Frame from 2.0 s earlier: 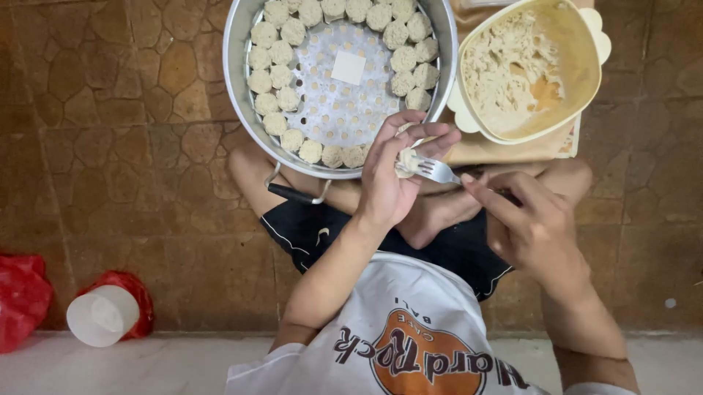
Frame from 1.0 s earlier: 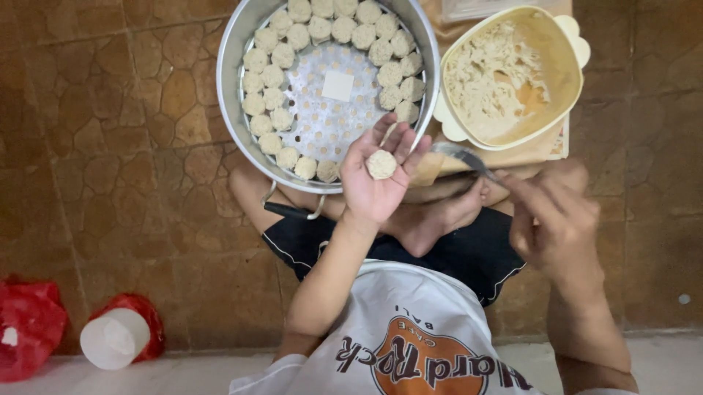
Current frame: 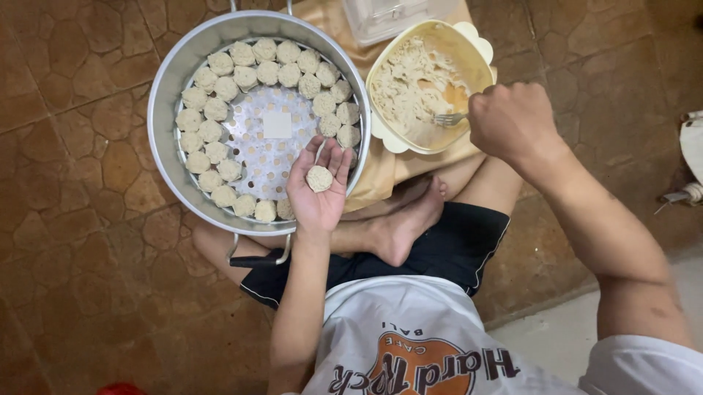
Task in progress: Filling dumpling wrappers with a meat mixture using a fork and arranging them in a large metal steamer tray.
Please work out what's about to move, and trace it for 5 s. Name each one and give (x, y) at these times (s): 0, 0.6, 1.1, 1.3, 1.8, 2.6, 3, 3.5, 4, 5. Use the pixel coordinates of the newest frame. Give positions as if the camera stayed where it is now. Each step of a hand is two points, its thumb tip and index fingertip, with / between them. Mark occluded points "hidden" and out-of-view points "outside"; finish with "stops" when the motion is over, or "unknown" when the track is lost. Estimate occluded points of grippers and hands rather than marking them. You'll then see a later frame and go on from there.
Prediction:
right hand: (484, 115)/(492, 118) (478, 118)/(483, 116) (479, 123)/(476, 119) (482, 118)/(498, 114) (479, 128)/(478, 115) (474, 130)/(476, 121) (473, 129)/(474, 126) stops

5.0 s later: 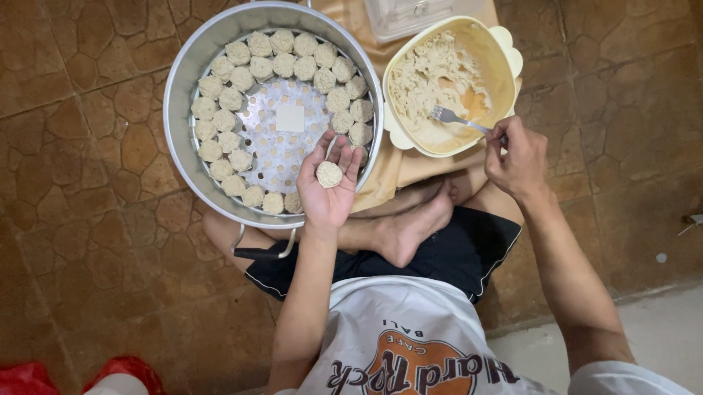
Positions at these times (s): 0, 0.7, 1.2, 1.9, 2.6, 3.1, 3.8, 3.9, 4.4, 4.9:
metal fork with black handle: (472, 125) (472, 124) (472, 123) (473, 123) (438, 173) (381, 187) (389, 186) (389, 186) (394, 191) (393, 197)
dumpling with pale filling: (328, 174) (329, 174) (329, 174) (329, 174) (336, 170) (341, 187) (336, 190) stops
left hand: (318, 149)/(328, 132) (319, 149)/(329, 131) (318, 148)/(329, 131) (319, 149)/(329, 131) (326, 149)/(335, 131) (326, 165)/(335, 143) (317, 166)/(320, 147) (317, 166)/(319, 148) (313, 168)/(317, 148) (320, 167)/(330, 141)
right hand: (491, 134)/(494, 136) (490, 132)/(497, 135) (490, 132)/(497, 133) (492, 132)/(492, 123) (460, 174)/(446, 167) (410, 188)/(388, 186) (415, 189)/(394, 182) (415, 188)/(397, 183) (416, 188)/(404, 185) (404, 199)/(393, 192)

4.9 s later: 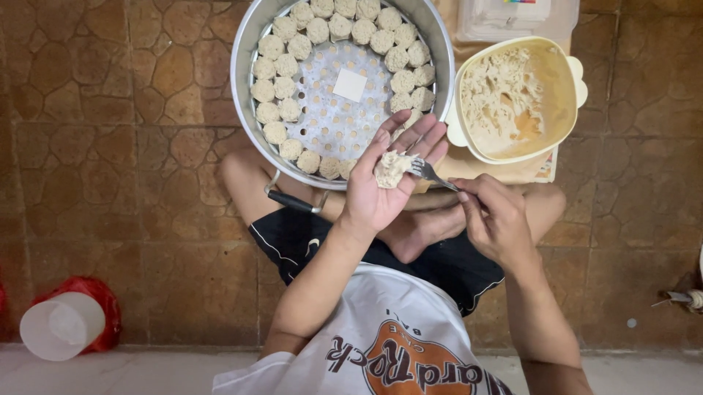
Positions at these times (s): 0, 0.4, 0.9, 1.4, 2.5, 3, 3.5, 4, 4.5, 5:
metal fork with black handle: (448, 185) (462, 178) (463, 183) (481, 185) (488, 195) (479, 204) (473, 201) (473, 209) (487, 205) (485, 203)
dumpling with pale filling: (391, 169) (395, 170) (392, 172) (399, 172) (414, 172) (417, 174) (409, 177) (406, 180) (409, 180) (421, 177)
left hand: (385, 136)/(404, 112) (394, 142)/(400, 115) (394, 149)/(395, 116) (398, 156)/(416, 119) (412, 163)/(430, 122) (411, 153)/(426, 135) (403, 151)/(409, 134) (399, 151)/(410, 135) (400, 157)/(407, 140) (411, 150)/(431, 132)
right hand: (460, 190)/(450, 180) (489, 180)/(479, 177) (509, 189)/(502, 183) (511, 182)/(516, 184) (529, 196)/(527, 212) (491, 216)/(480, 199) (494, 208)/(487, 202) (506, 220)/(498, 215) (523, 208)/(512, 205) (516, 213)/(509, 209)

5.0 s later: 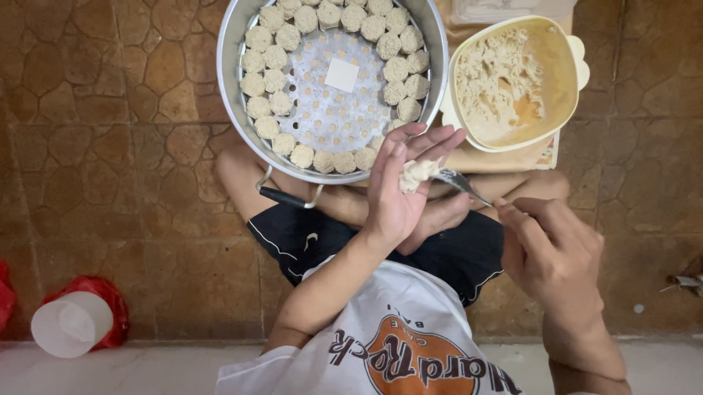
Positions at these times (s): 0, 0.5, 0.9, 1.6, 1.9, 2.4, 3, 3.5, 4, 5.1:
metal fork with black handle: (481, 199) (478, 196) (465, 205) (490, 199) (484, 200) (477, 201) (468, 205) (480, 205) (478, 205) (471, 204)
dumpling with pale filling: (414, 174) (410, 175) (398, 174) (413, 177) (410, 177) (415, 180) (403, 178) (416, 179) (413, 175) (407, 174)
left hand: (402, 147)/(423, 128) (407, 148)/(415, 130) (392, 145)/(397, 125) (412, 153)/(418, 125) (407, 156)/(412, 132) (411, 157)/(422, 127) (398, 155)/(400, 124) (407, 150)/(423, 131) (405, 153)/(415, 128) (403, 153)/(409, 135)
right hand: (514, 209)/(505, 205) (503, 207)/(498, 202) (496, 219)/(485, 209) (525, 201)/(516, 202) (516, 204)/(511, 210) (506, 225)/(494, 209) (502, 219)/(496, 208) (517, 226)/(499, 208) (509, 225)/(495, 213) (504, 236)/(488, 209)

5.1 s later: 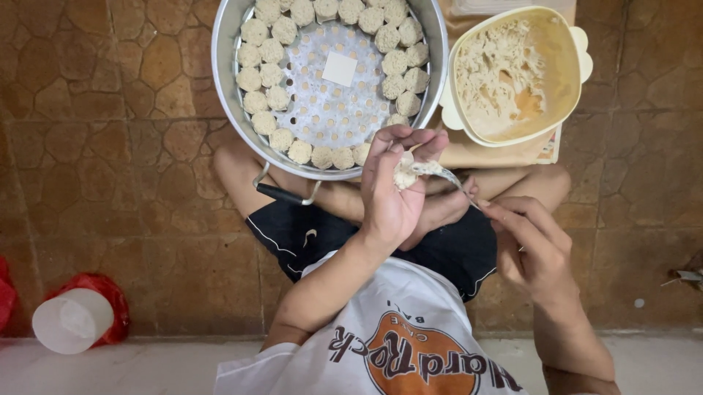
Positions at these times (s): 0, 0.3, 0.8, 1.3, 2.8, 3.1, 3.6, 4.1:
metal fork with black handle: (470, 201) (457, 203) (452, 219) (469, 214) (467, 210) (477, 199) (482, 196) (484, 205)
dumpling with pale filling: (404, 171) (402, 171) (389, 170) (403, 177) (398, 169) stops
left hand: (400, 150)/(406, 131) (392, 147)/(399, 132) (376, 139)/(384, 128) (383, 147)/(407, 128) (382, 140)/(402, 124) (394, 137)/(409, 98) (391, 149)/(414, 119) (384, 132)/(408, 123)
right hand: (504, 233)/(487, 206) (487, 217)/(467, 208) (486, 231)/(463, 223) (497, 239)/(476, 212) (498, 230)/(475, 205) (507, 214)/(484, 196) (508, 217)/(491, 193) (507, 230)/(490, 202)

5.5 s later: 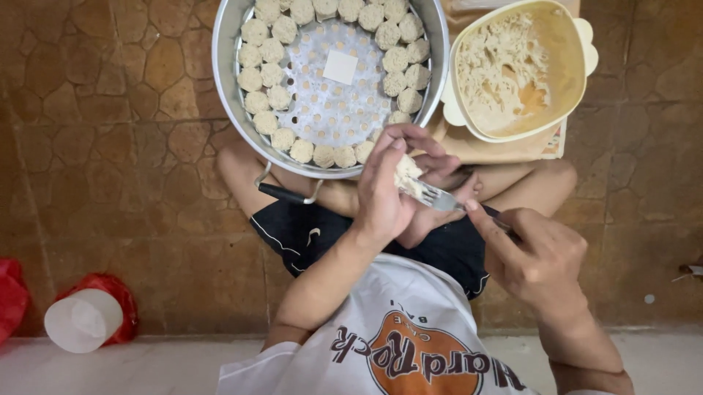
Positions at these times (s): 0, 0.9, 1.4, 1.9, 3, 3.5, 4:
metal fork with black handle: (466, 208) (464, 193) (483, 202) (477, 195) (489, 200) (482, 196) (472, 196)
left hand: (402, 147)/(420, 134) (402, 137)/(423, 126) (387, 142)/(397, 115) (399, 149)/(429, 109) (407, 147)/(417, 124) (408, 155)/(432, 107) (405, 148)/(417, 124)
right hand: (499, 226)/(470, 201) (495, 217)/(471, 192) (511, 221)/(492, 198) (510, 209)/(484, 191) (518, 221)/(499, 198) (516, 211)/(489, 187) (510, 212)/(483, 187)

